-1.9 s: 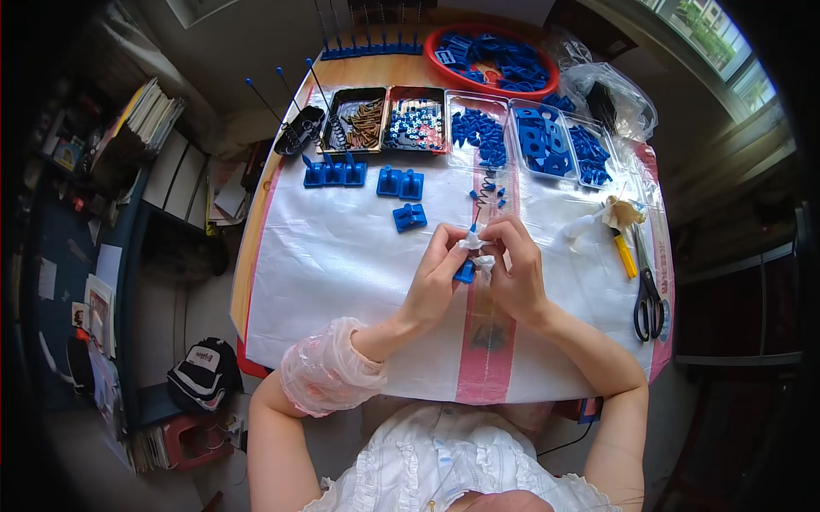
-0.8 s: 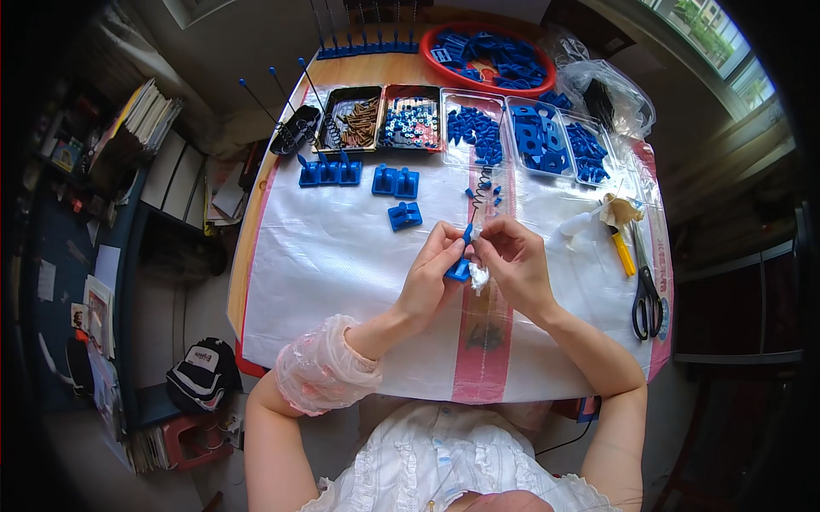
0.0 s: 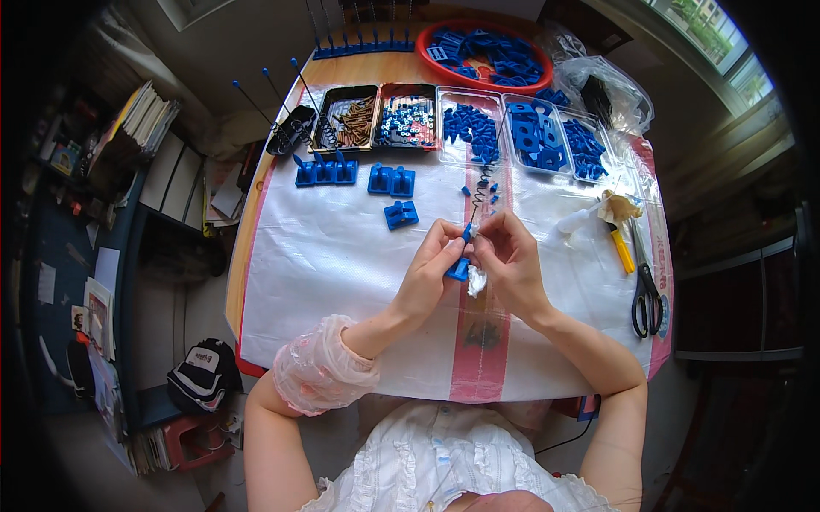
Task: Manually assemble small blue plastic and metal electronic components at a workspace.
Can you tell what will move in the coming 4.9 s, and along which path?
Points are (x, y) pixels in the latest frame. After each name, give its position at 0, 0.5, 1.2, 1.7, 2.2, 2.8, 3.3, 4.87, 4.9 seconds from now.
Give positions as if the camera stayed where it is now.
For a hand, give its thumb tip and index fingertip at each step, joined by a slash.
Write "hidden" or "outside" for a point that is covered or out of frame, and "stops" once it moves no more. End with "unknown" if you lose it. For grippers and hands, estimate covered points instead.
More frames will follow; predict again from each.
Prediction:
blue antenna with coiled black wire: (479, 197) (489, 191) (512, 225) (518, 239) (525, 241) (528, 237) (529, 236) (505, 202) (501, 198)
crumpled white tissue: (477, 275) (513, 286) (501, 293) stops
left hand: (458, 239)/(468, 236) (458, 232)/(473, 232) (455, 230)/(469, 243) (437, 218)/(441, 223) (472, 244)/(469, 244) (432, 202)/(440, 193) (466, 239)/(464, 242) (470, 242)/(490, 253) (470, 241)/(490, 253)
right hand: (475, 239)/(481, 238) (514, 253)/(521, 245) (478, 251)/(471, 237) (478, 251)/(477, 234) (483, 251)/(486, 235) (485, 242)/(489, 232) (488, 243)/(491, 237) (490, 231)/(485, 231) (489, 230)/(484, 230)

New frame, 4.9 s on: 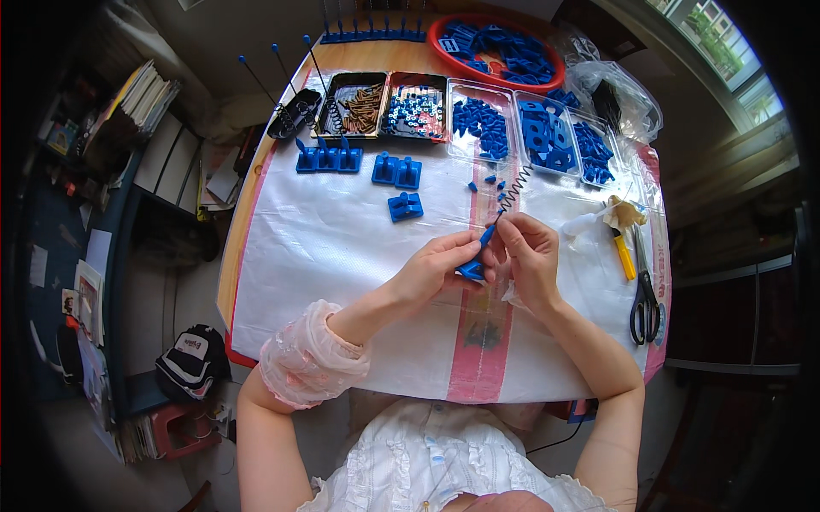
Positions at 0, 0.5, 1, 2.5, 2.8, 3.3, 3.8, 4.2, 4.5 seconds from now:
blue antenna with coiled black wire: (510, 197) (512, 199) (502, 192) (518, 202) (514, 196) (520, 201) (524, 201) (527, 204) (524, 193)
left hand: (477, 239)/(495, 252) (476, 247)/(491, 257) (467, 230)/(475, 257) (476, 238)/(488, 254) (477, 237)/(489, 247) (479, 243)/(489, 252) (479, 243)/(486, 253) (481, 245)/(486, 255) (471, 238)/(470, 247)
right hand: (496, 229)/(490, 228) (481, 237)/(482, 242) (487, 237)/(476, 230) (492, 236)/(485, 235) (490, 232)/(484, 229) (489, 235)/(488, 233) (499, 223)/(493, 222) (503, 225)/(497, 226) (508, 213)/(499, 205)

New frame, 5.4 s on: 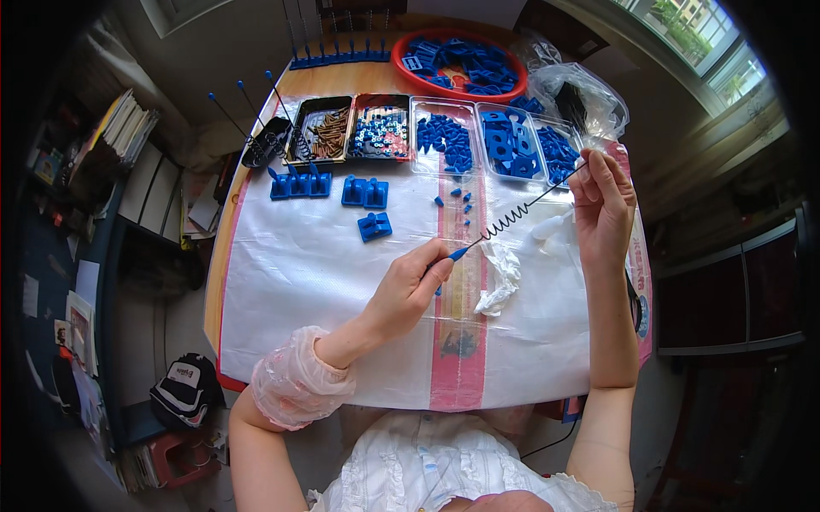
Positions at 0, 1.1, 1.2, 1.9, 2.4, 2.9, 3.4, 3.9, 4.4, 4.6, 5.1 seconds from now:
blue antenna with coiled black wire: (501, 224) (485, 206) (485, 206) (474, 205) (481, 212) (485, 216) (483, 213) (477, 206) (465, 202) (464, 203) (443, 200)
black-handled scissors: (634, 301) (634, 301) (634, 301) (634, 301) (634, 301) (634, 301) (634, 301) (634, 301) (634, 301) (634, 301) (621, 278)
left hand: (450, 263)/(443, 274) (444, 255)/(454, 269) (445, 254)/(455, 268) (443, 249)/(452, 263) (445, 253)/(449, 273) (442, 258)/(432, 283) (445, 253)/(450, 276) (446, 255)/(452, 269) (434, 243)/(435, 270) (442, 248)/(450, 267) (447, 256)/(464, 266)
right hand: (598, 154)/(584, 147) (463, 232)/(458, 238) (465, 231)/(460, 237) (456, 240)/(452, 245) (460, 246)/(455, 250) (460, 253)/(453, 251) (458, 252)/(454, 249) (456, 243)/(454, 247) (476, 240)/(468, 222) (547, 257)/(541, 235) (635, 301)/(641, 294)

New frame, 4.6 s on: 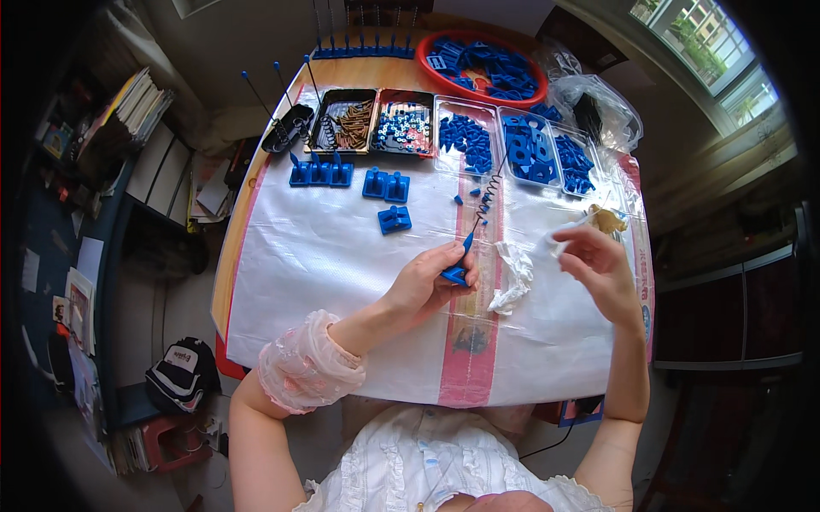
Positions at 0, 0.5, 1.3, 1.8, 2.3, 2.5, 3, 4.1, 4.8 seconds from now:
blue antenna with coiled black wire: (486, 202) (466, 199) (471, 210) (478, 215) (495, 231) (493, 231) (483, 223) (483, 221) (474, 206)
crumpled white tissue: (516, 275) (516, 275) (516, 275) (516, 275) (509, 278) (508, 277) (511, 279) (503, 293) (496, 272)
black-handled scissors: (623, 262) (626, 287) (636, 292) (606, 324) (563, 320) (556, 321) (562, 315) (557, 320) (553, 325)
left hand: (462, 245)/(468, 264) (466, 253)/(482, 265) (457, 240)/(457, 277) (479, 273)/(477, 281) (488, 292)/(496, 294) (486, 283)/(493, 286) (482, 292)/(485, 287) (475, 280)/(497, 279) (467, 266)/(468, 246)
right hand: (561, 260)/(557, 239) (638, 311)/(645, 305) (642, 321)/(649, 311) (606, 354)/(624, 331) (582, 350)/(595, 325) (571, 352)/(584, 325) (576, 348)/(590, 322) (580, 348)/(590, 325) (576, 351)/(584, 330)

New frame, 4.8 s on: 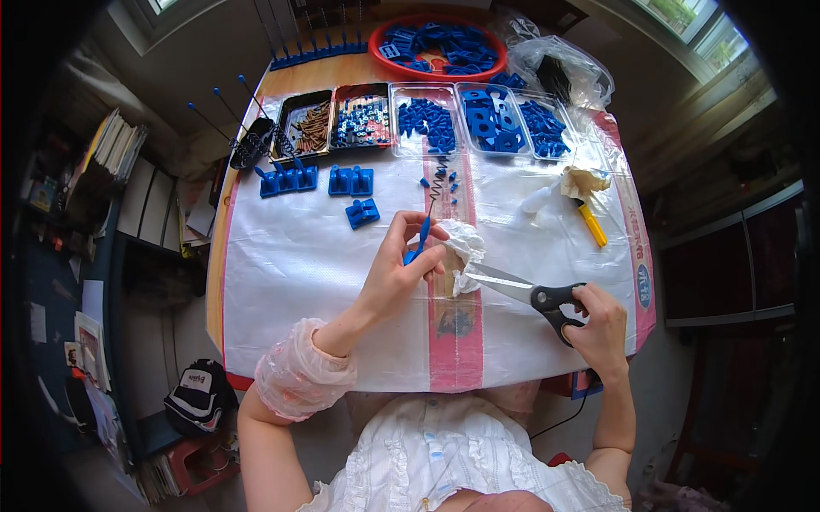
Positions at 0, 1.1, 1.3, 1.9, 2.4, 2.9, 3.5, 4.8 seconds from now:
blue antenna with coiled black wire: (437, 187) (431, 186) (425, 183) (420, 177) (407, 171) (414, 168) stops
black-handled scissors: (541, 297) (521, 216) (519, 214) (511, 218) (493, 231) stops
left hand: (438, 248)/(438, 228) (426, 231)/(448, 237) (414, 221)/(450, 231) (418, 227)/(444, 219) (411, 221)/(431, 210) (418, 224)/(434, 208) (422, 229)/(438, 214) (418, 225)/(426, 208)
right hand: (571, 321)/(576, 298) (516, 246)/(533, 227) (515, 246)/(532, 229) (516, 245)/(534, 226) (517, 264)/(528, 227) (515, 267)/(524, 231) stops

